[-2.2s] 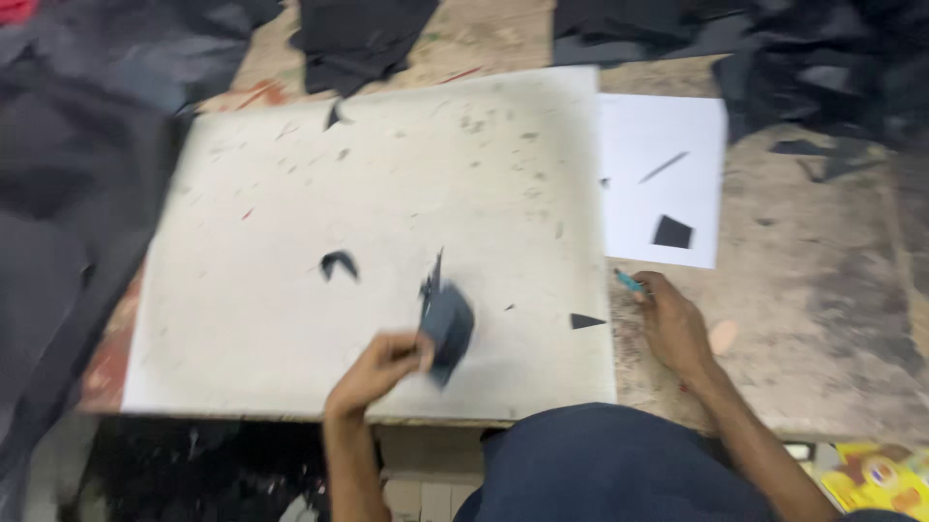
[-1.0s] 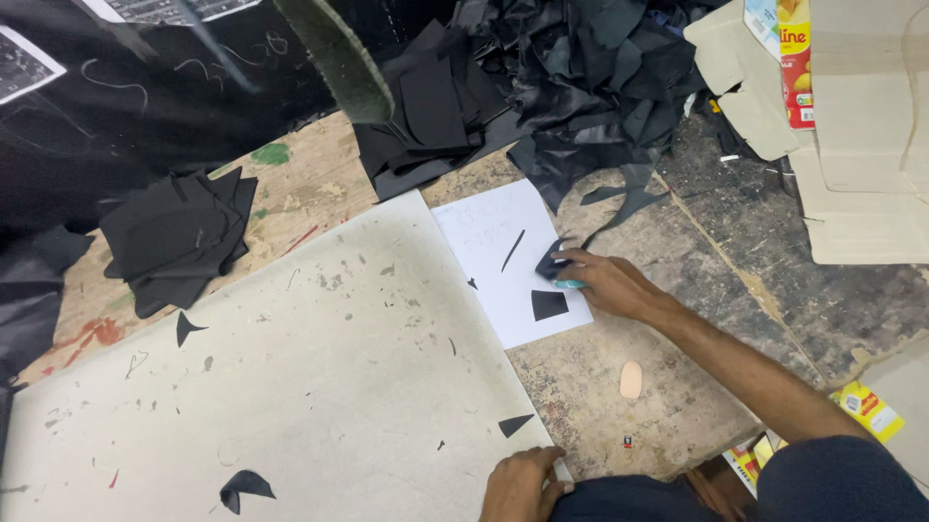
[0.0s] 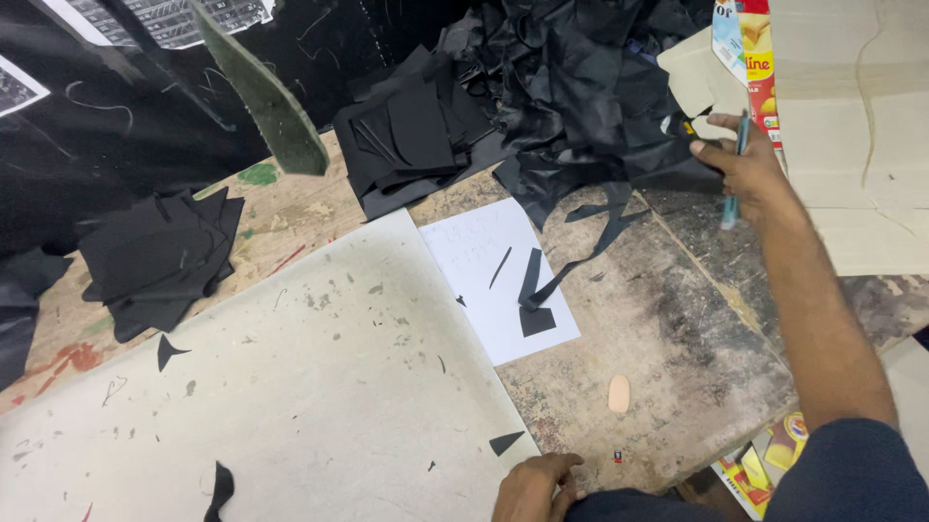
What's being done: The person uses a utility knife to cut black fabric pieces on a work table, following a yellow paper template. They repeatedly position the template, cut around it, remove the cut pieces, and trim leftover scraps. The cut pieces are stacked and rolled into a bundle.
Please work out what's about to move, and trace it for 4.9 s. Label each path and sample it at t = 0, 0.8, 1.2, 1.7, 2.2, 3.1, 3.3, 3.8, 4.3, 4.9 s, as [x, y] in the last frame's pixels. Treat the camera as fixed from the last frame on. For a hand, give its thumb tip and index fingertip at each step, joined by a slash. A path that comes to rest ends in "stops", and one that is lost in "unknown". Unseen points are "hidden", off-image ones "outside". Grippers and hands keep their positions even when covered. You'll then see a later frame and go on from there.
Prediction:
teal utility knife: [737, 167] [627, 179] [595, 144] [556, 101] [472, 198] [497, 490] [479, 492] [447, 518] [456, 465] [457, 487]
wide black leather scrap: [685, 171] [649, 227] hidden hidden hidden hidden hidden hidden hidden hidden
large jagged black leather scrap: [552, 174] [552, 174] [552, 174] [554, 160] [458, 279] [434, 452] [423, 457] [342, 453] [311, 410] [329, 445]
left hand: [576, 498]/[577, 465] [587, 508]/[582, 481] [576, 479]/[575, 457] [564, 464]/[561, 430] [481, 397]/[386, 319] [416, 490]/[414, 478] [410, 483]/[411, 464] [299, 461]/[306, 438] [250, 424]/[263, 404] [261, 505]/[252, 505]
right hand: [693, 157]/[708, 131] [626, 196]/[637, 187] outside [541, 104]/[539, 93] [435, 230]/[428, 212] outside/[479, 495] [448, 521]/[442, 477] outside/[422, 521] [407, 459]/[416, 446] [433, 494]/[457, 472]

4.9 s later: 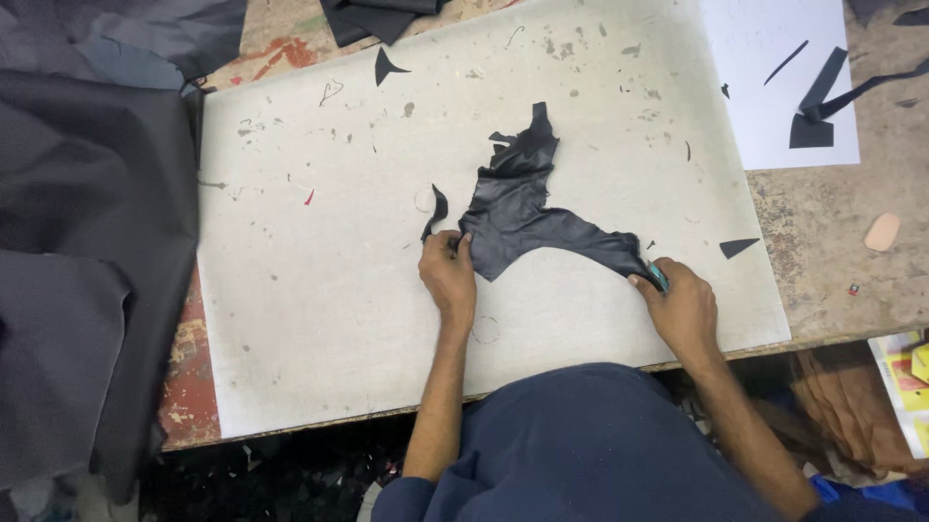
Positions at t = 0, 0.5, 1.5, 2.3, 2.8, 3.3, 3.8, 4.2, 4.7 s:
teal utility knife: [658, 276] [685, 264] [710, 263] [551, 253] [666, 260] [639, 303] [577, 241] [519, 296] [737, 342]
small triangular leather trimming: hidden hidden hidden hidden [507, 279] [507, 279] [507, 279] [507, 299] [730, 359]
left hand: [468, 236]/[459, 234] [616, 311]/[605, 248] [559, 285]/[561, 251] [472, 253]/[459, 240] [469, 254]/[459, 240] [469, 250]/[462, 241] [487, 261]/[470, 241] [509, 246]/[488, 235] [502, 257]/[486, 239]
right hand: [633, 275]/[657, 265] [662, 268]/[682, 267] [711, 273]/[705, 254] [498, 269]/[488, 262] [610, 265]/[587, 253] [581, 288]/[566, 270] [574, 251]/[574, 239] [530, 290]/[513, 283] [745, 357]/[739, 346]

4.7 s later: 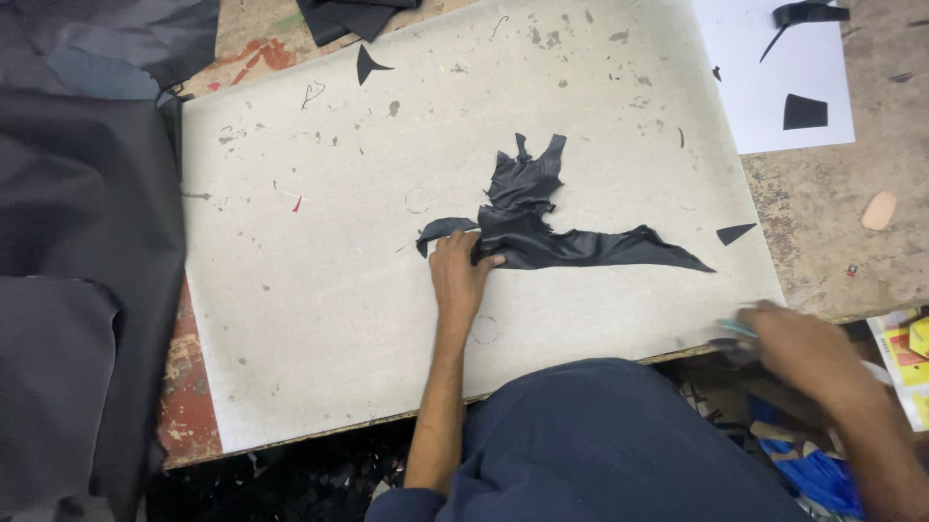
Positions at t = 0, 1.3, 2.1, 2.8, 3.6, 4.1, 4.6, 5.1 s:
teal utility knife: [737, 329] [588, 264] [688, 259] [796, 239] [766, 257] stops
large jagged black leather scrap: [523, 218] [521, 227] [516, 227] [522, 201] [519, 205] [533, 211] [508, 215] [719, 170]
long thin black leather strip: hidden hidden hidden hidden [586, 293] [637, 281] [842, 299] outside
left hand: [497, 254]/[480, 237] [466, 305]/[461, 310] [478, 268]/[472, 275] [561, 258]/[551, 232] [552, 222]/[541, 222] [544, 201]/[538, 212] [480, 187]/[470, 198] [681, 152]/[667, 162]
right hand: [746, 344]/[740, 333] [535, 288]/[521, 279] [623, 267]/[612, 258] [696, 232]/[688, 218] [617, 327]/[612, 318] [681, 318]/[672, 310] [832, 286]/[823, 287] [884, 42]/outside

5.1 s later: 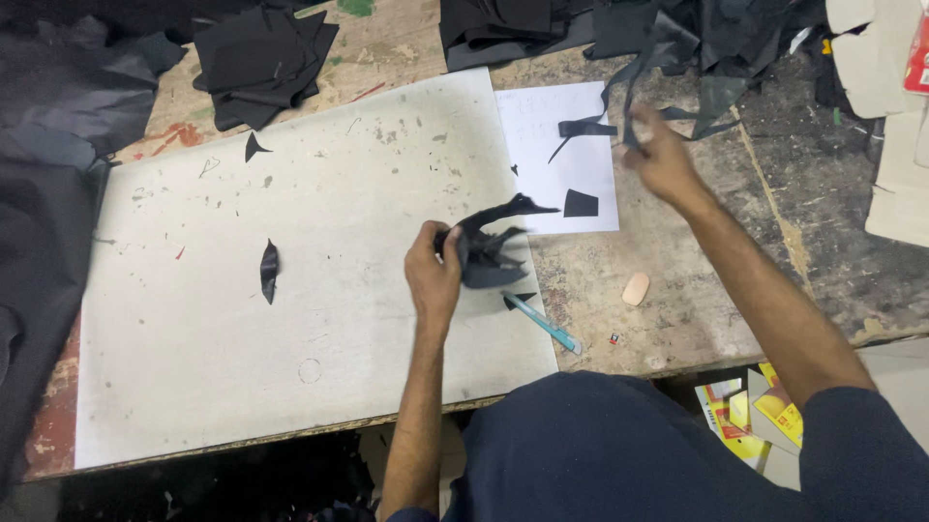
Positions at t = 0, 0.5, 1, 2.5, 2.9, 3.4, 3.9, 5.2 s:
large jagged black leather scrap: [486, 246] [318, 284] [468, 260] hidden hidden hidden hidden [652, 334]
long thin black leather strip: [633, 116] [617, 151] stops
small curved black scrap: [269, 271] [269, 271] [419, 281] hidden hidden hidden hidden [650, 269]
stack of cut black pieces: [508, 26] [508, 26] [508, 26] outside [545, 5] outside outside [442, 219]
left hand: [451, 231]/[445, 238] [290, 269]/[279, 270] [475, 257]/[474, 252] [539, 136]/[536, 118] [531, 71]/[518, 43] [505, 19]/outside [481, 26]/[470, 14] [381, 222]/[374, 217]
right hand: [623, 156]/[636, 108] [560, 312]/[547, 302] [581, 250]/[577, 238] [517, 19]/outside [519, 2]/outside [514, 34]/outside [495, 11]/outside [528, 348]/[522, 296]

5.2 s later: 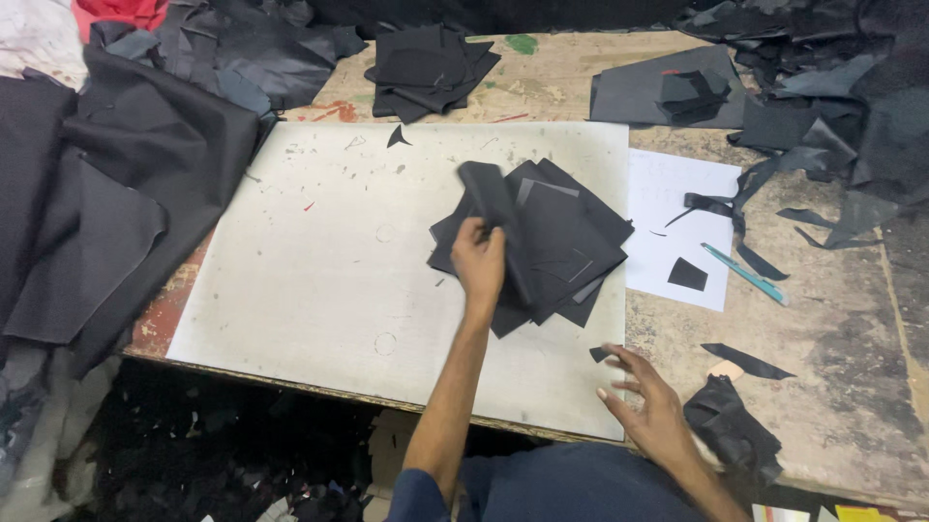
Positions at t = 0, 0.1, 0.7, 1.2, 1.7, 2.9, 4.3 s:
long black rectangular panel: [496, 218] [463, 234] [374, 286] [385, 287] [353, 238] [391, 266] [395, 255]
left hand: [500, 232]/[494, 226] [471, 255]/[466, 246] [329, 265]/[331, 252] [399, 333]/[398, 305] [247, 283]/[258, 272] [349, 352]/[335, 327] [363, 333]/[354, 312]
right hand: [599, 393]/[607, 342] [574, 372]/[597, 301] [429, 322]/[436, 306] [435, 315]/[452, 299] [458, 150]/[454, 141] [551, 233]/[604, 193] [545, 265]/[617, 231]

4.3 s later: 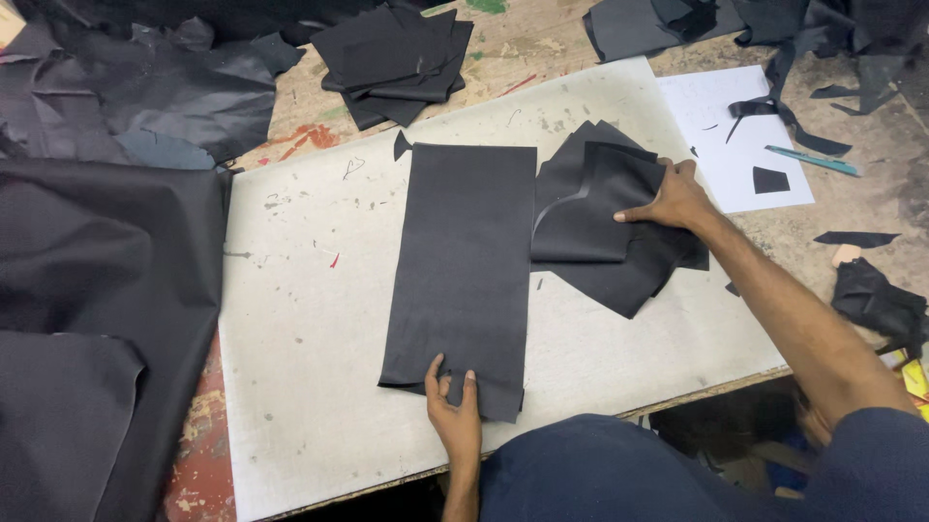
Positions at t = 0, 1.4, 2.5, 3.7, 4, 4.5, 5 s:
stack of cut black pieces: [617, 215] [672, 190] [444, 331] [454, 289] [463, 279] [472, 258] [464, 231]
long black rectangular panel: [462, 276] [464, 276] [469, 243] [472, 223] [471, 216] [472, 208] [472, 195]
left hand: [471, 375]/[442, 358] [469, 377]/[441, 355] [496, 380]/[450, 328] [450, 349]/[450, 287] [450, 315]/[451, 275] [457, 300]/[456, 243] [449, 267]/[457, 213]
right hand: [616, 224]/[666, 166] [689, 177]/[693, 158] [492, 369]/[478, 328] [459, 336]/[466, 284] [459, 320]/[468, 263] [460, 306]/[471, 241] [467, 275]/[471, 210]

